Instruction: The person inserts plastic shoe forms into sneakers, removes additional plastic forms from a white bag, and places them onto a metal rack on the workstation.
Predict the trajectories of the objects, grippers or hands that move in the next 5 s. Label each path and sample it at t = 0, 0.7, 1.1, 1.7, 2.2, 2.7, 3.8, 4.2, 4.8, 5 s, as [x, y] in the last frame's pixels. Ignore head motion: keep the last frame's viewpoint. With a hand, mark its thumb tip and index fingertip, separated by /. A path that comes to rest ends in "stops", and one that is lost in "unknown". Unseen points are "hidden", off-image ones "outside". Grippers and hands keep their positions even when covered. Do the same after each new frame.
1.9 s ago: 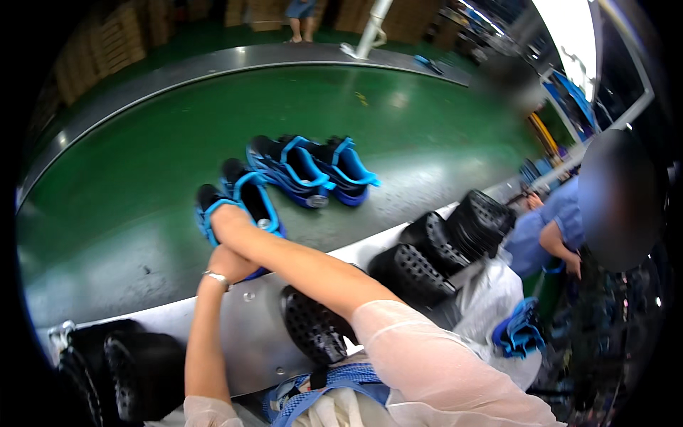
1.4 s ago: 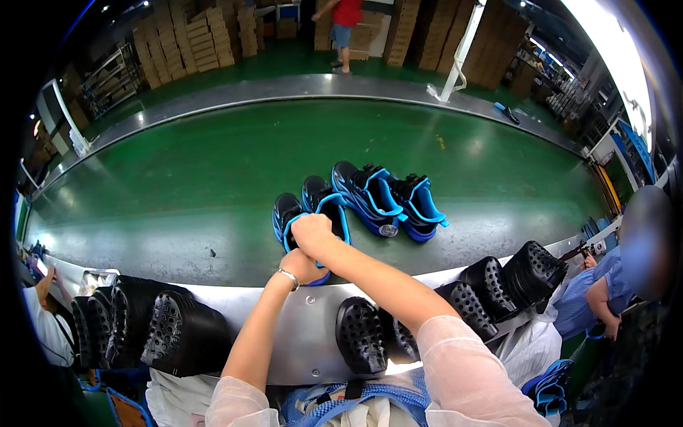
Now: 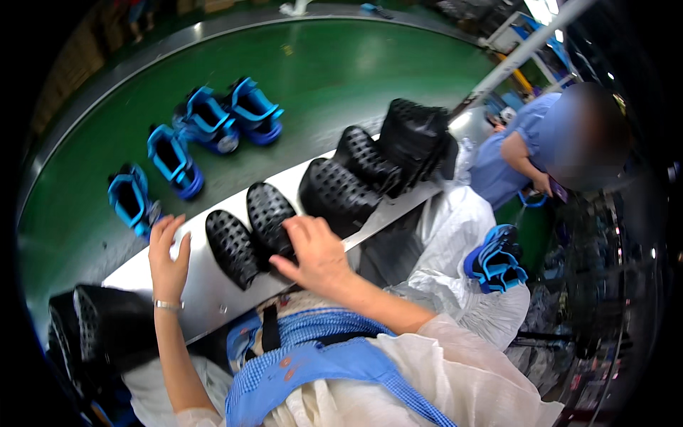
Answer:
black and blue sneaker: [175, 162] [175, 162] [175, 162] [175, 162] [175, 162] [165, 169] [171, 175] [164, 171] [167, 173] [152, 180]
black perforated plastic shoe form: [272, 217] [269, 203] [218, 231] [211, 199] [203, 184] [198, 155] hidden hidden hidden hidden
left hand: [186, 237]/[181, 220] [206, 225]/[201, 201] [186, 245]/[217, 192] [170, 214]/[178, 199] [157, 189]/[182, 191] [190, 190]/[186, 183] [198, 199]/[199, 204] [186, 203]/[187, 203] [192, 193]/[189, 200] [168, 198]/[156, 189]
right hand: [280, 258]/[289, 221] [293, 245]/[301, 201] [251, 267]/[241, 213] [209, 233]/[215, 202] [188, 191]/[208, 183] [174, 148]/[197, 140] [172, 180]/[172, 175] [163, 178]/[165, 173] [158, 172]/[162, 167] [160, 188]/[162, 174]

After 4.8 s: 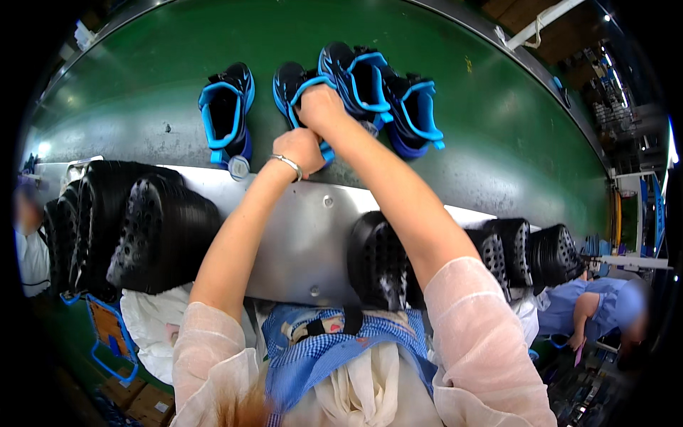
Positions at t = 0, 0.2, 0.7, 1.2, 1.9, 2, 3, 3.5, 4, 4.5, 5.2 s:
black and blue sneaker: [299, 104] [283, 107] [248, 105] stops
black and blue sneaker with tag: [355, 83] [355, 83] [355, 83] [347, 109] [339, 133] [339, 133] [313, 118] [312, 115] [310, 113] [307, 112] [288, 102]
black and blue sneaker: [411, 114] [411, 114] [411, 114] [411, 114] [411, 114] [411, 114] [411, 114] [411, 114] [411, 114] [411, 114] [358, 106]
black perforated plastic shoe form: [379, 262] [379, 262] [379, 262] [385, 259] [347, 222] [345, 220] [339, 118] hidden hidden hidden hidden
left hand: [324, 150]/[314, 153] [295, 138]/[286, 119] [364, 131]/[358, 94] [355, 122]/[347, 117] [320, 174]/[360, 167] [315, 173]/[355, 165] [338, 171]/[336, 150] [336, 170]/[331, 165] [330, 170]/[328, 174] [324, 165]/[324, 168] [297, 140]/[292, 110]
right hand: [298, 101]/[303, 98] [306, 133]/[313, 115] [392, 313]/[400, 280] [394, 313]/[404, 284] [377, 297]/[391, 231] [374, 291]/[390, 224] [341, 122]/[362, 111] [324, 127]/[328, 123] [316, 122]/[318, 115] [318, 123]/[318, 122] [378, 140]/[381, 132]

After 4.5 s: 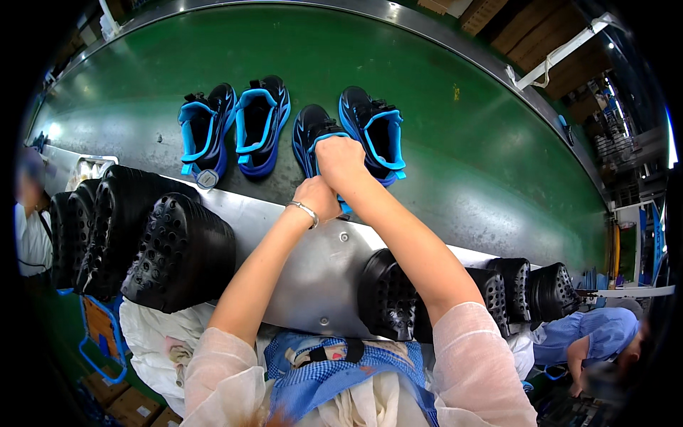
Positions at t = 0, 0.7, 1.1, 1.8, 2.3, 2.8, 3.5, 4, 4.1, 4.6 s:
black and blue sneaker with tag: [320, 147] [306, 140] [268, 135] stops
black and blue sneaker: [374, 132] [370, 146] [353, 134] [353, 134] [353, 134] [353, 134] [349, 134] [354, 135] [366, 135] [364, 125]
black perforated plastic shoe form: [435, 300] [435, 300] [435, 300] [440, 299] [411, 286] [377, 210] [371, 150] [385, 153] [385, 148] hidden
left hand: [332, 201]/[332, 204] [309, 175]/[307, 145] [324, 210]/[331, 182] [359, 257]/[364, 240] [411, 285]/[426, 253] [374, 207]/[386, 207] [363, 186]/[360, 179] [364, 186]/[365, 182] [370, 187]/[370, 185] [372, 186]/[371, 180]
right hand: [330, 159]/[330, 159] [386, 182]/[390, 174] [464, 320]/[475, 304] [435, 336]/[460, 310] [431, 344]/[456, 305] [402, 250]/[420, 235] [389, 141]/[417, 151] [401, 134]/[427, 151] [398, 133]/[424, 149] [360, 140]/[375, 135]

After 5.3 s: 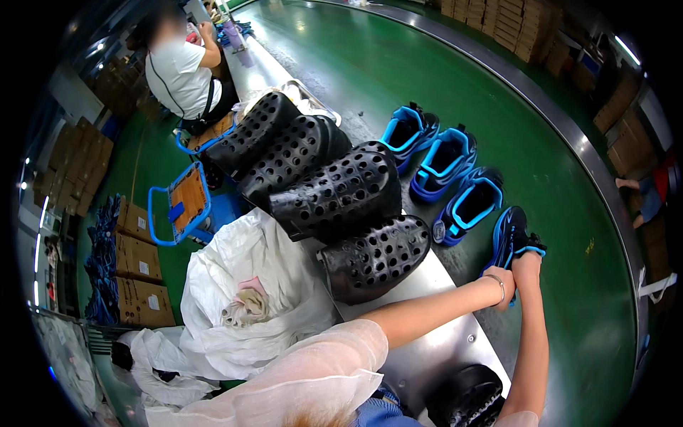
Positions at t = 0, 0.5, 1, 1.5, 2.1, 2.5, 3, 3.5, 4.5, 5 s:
black and blue sneaker: [512, 248] [500, 242] [493, 229] [481, 196] [477, 191] [481, 209] [496, 226] [490, 219] [490, 212] [490, 212]
black and blue sneaker with tag: outside outside outside outside outside hidden [581, 308] [550, 318] [548, 285] [536, 279]
black and blue sneaker: outside outside outside outside hidden hidden [573, 335] [557, 306] stops
left hand: [496, 302]/[496, 296] [489, 289]/[488, 285] [482, 269]/[474, 258] [483, 225]/[471, 211] [480, 224]/[468, 212] [483, 242]/[473, 230] [489, 266]/[486, 249] [482, 256]/[492, 235] [548, 293]/[542, 280] [518, 300]/[541, 289]
right hand: [518, 251]/[519, 249] [504, 241]/[506, 240] [506, 345]/[509, 336] unknown

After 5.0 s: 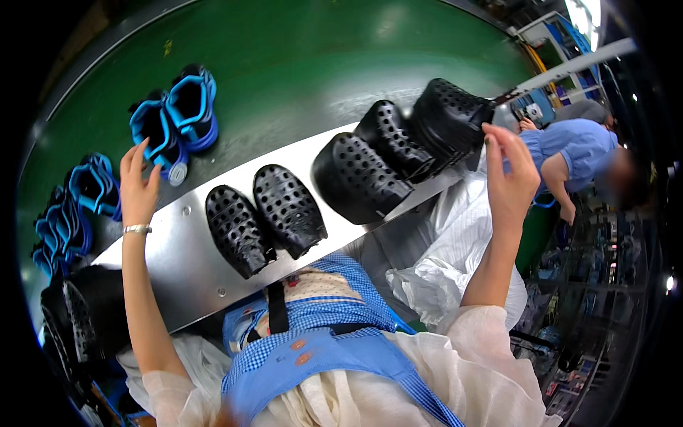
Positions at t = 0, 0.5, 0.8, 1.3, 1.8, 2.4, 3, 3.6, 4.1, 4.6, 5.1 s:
black and blue sneaker with tag: [158, 137] [158, 137] [158, 137] [158, 137] [147, 138] [156, 137] [149, 140] [127, 159] stops
black perforated plastic shoe form: [460, 105] [457, 102] [498, 79] [169, 160] [167, 132] hidden hidden hidden hidden hidden hidden
black perforated plastic shoe form: hidden hidden [457, 112] [457, 112] [457, 112] [457, 112] [457, 112] [452, 102] [490, 113] [194, 149] [190, 139]
left hand: [154, 167]/[147, 140] [150, 186]/[145, 168] [171, 164]/[162, 145] [124, 155]/[154, 145] [167, 162]/[157, 151] [194, 158]/[188, 153] [181, 160]/[172, 153] [145, 170]/[136, 151] [144, 177]/[139, 161] [155, 144]/[194, 108] [157, 141]/[175, 137]
right hand: [488, 137]/[487, 127] [474, 111]/[484, 97] [511, 100]/[516, 79] [175, 179]/[181, 150] [161, 125]/[178, 113] [170, 131]/[169, 129] [152, 150]/[158, 136] [486, 125]/[491, 115] [504, 123]/[512, 117] [236, 149]/[223, 95] [184, 141]/[192, 124]

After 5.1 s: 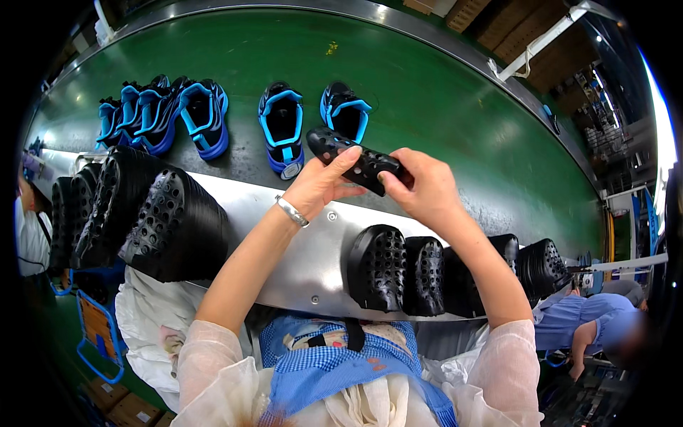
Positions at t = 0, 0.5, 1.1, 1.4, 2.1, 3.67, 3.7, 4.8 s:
black and blue sneaker: [345, 112] [340, 116] [332, 122] [336, 116] [322, 156] stops
black perforated plastic shoe form: [357, 161] [358, 122] hidden hidden hidden hidden hidden hidden
bundle of off-white and pink gloves: hidden hidden hidden hidden [190, 349] [299, 242] [293, 246] [290, 249]
large white woven bag: [156, 322] [156, 322] [156, 322] [156, 322] [156, 322] [156, 322] [156, 322] [224, 346]
left hand: [354, 151]/[360, 156] [350, 153]/[351, 143] [355, 162]/[343, 165] [356, 158]/[346, 153] [199, 337]/[179, 326] [286, 245]/[271, 221] [283, 250]/[267, 227] [256, 334]/[252, 317]
right hand: [386, 176]/[398, 166] [367, 115]/[380, 117] [341, 121]/[344, 121] [340, 122]/[347, 122] [305, 337]/[298, 327] [322, 330]/[319, 322] [322, 330]/[320, 322] [287, 312]/[279, 321]

